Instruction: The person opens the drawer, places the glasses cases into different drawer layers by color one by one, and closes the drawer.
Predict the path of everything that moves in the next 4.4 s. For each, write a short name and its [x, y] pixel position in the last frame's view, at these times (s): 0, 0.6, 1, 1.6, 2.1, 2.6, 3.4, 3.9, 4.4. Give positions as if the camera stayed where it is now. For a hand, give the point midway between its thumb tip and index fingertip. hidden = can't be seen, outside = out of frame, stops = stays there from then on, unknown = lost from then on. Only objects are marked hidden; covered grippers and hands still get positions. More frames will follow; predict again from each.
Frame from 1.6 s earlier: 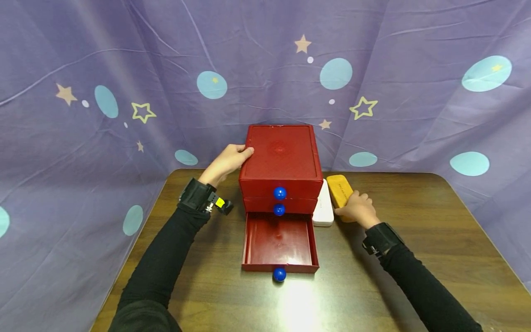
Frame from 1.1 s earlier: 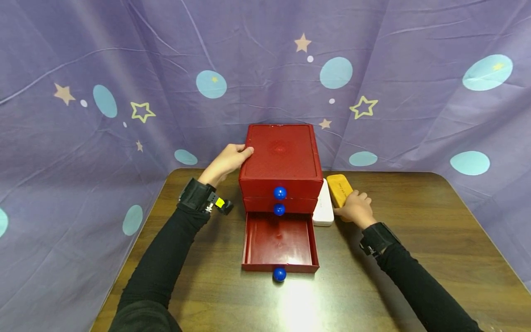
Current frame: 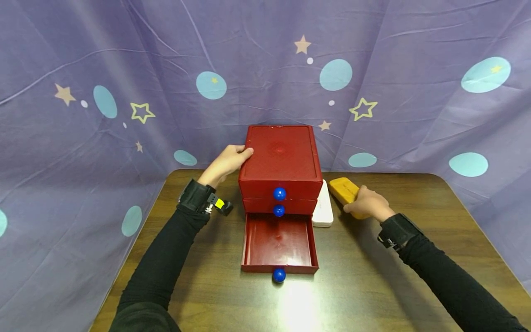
yellow glasses case: [349, 196] [362, 184] [361, 170] [331, 171] [303, 202] [292, 221] [285, 234] [283, 232] [281, 232]
right hand: [359, 205] [371, 192] [369, 177] [340, 182] [315, 210] [305, 230] [298, 238] [296, 242] [292, 241]

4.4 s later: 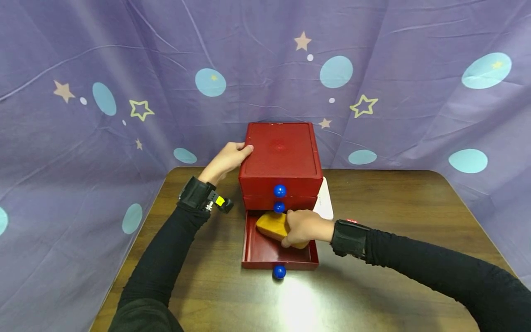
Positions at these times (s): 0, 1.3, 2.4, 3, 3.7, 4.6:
yellow glasses case: [281, 230] [274, 232] [266, 232] [259, 231] stops
right hand: [293, 238] [277, 244] [271, 241] [266, 244] [275, 242] [292, 235]

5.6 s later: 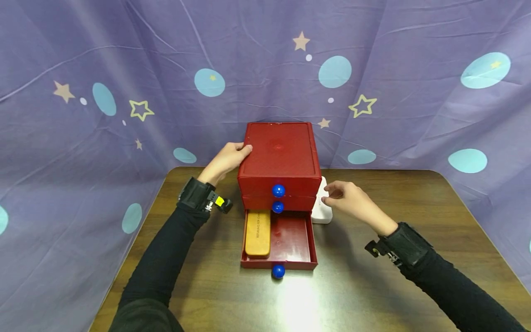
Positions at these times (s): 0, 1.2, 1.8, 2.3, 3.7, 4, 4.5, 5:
white glasses case: [321, 200] [321, 200] [322, 199] [323, 198] [327, 199] [329, 199] [333, 198] [339, 201]
right hand: [329, 196] [324, 205] [326, 203] [327, 204] [330, 206] [333, 206] [337, 207] [342, 212]

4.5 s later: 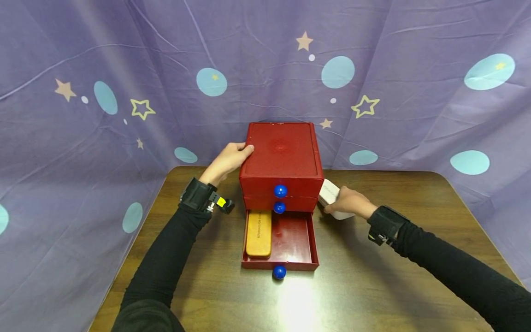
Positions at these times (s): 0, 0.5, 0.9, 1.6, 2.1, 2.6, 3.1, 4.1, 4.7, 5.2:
white glasses case: [334, 199] [340, 202] [347, 210] [364, 219] [354, 221] [333, 229] [315, 232] [304, 231] [299, 229] [295, 233]
right hand: [338, 208] [344, 213] [354, 220] [370, 226] [364, 225] [345, 234] [325, 239] [316, 240] [311, 234] [305, 244]

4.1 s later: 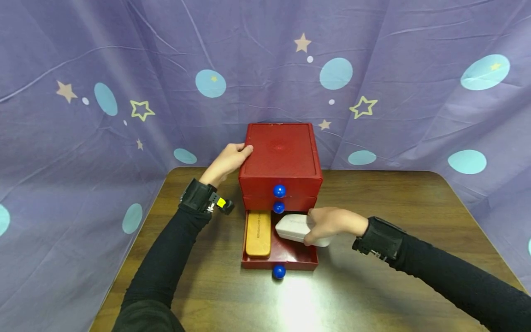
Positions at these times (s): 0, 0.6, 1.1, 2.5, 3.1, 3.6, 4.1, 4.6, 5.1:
white glasses case: [303, 231] [298, 229] [294, 233] [295, 230] [292, 230] [291, 231] stops
right hand: [315, 240] [310, 234] [305, 243] [301, 237] [294, 239] [292, 242] [291, 239] [290, 242] [289, 244]

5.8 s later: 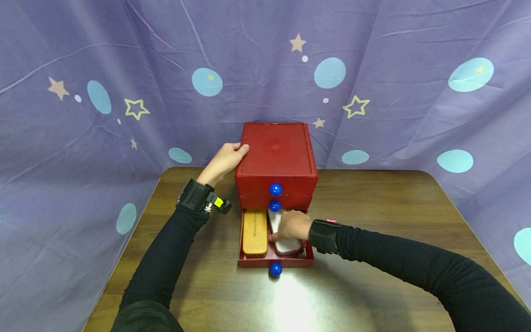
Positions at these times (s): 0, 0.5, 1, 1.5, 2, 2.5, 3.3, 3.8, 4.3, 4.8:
right hand: [283, 239] [284, 240] [288, 236] [295, 233] [292, 230] [283, 233] [270, 273] [268, 294] [273, 294] [278, 290]

